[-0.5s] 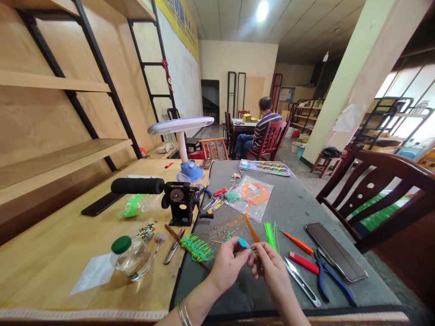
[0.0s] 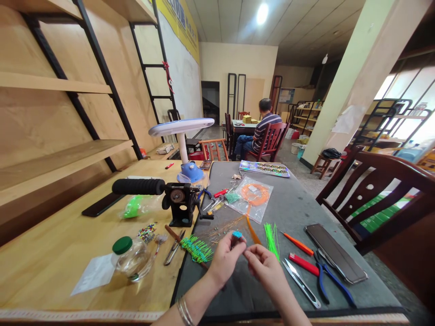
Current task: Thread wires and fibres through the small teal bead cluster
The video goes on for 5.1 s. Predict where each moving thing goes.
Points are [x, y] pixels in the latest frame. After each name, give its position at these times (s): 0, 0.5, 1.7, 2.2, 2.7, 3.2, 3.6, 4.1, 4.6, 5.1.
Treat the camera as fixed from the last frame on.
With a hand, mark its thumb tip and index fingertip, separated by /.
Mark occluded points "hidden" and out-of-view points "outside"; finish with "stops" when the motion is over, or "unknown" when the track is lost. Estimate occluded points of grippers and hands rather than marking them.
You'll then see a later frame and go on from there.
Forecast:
small teal bead cluster: [237, 235] [229, 224] [229, 215] [228, 214] [242, 234] [234, 215] [228, 232] [231, 235] stops
thin green wire: hidden hidden [240, 236] [239, 238] [250, 244] [246, 261] [246, 264] [247, 265] [241, 254] [241, 254]
left hand: [246, 242]/[245, 243] [237, 223]/[236, 228] [241, 219]/[236, 222] [241, 215]/[236, 220] [254, 243]/[251, 248] [242, 220]/[239, 225] [229, 238]/[229, 239] [232, 241]/[231, 243] [240, 247]/[236, 246] [240, 247]/[237, 248]
right hand: [244, 249]/[246, 256] [239, 254]/[242, 266] [240, 237]/[239, 243] [240, 240]/[238, 247] [249, 245]/[248, 252] [247, 263]/[250, 274] [247, 264]/[250, 275] [248, 262]/[250, 272] [241, 254]/[241, 262] [239, 253]/[243, 262]

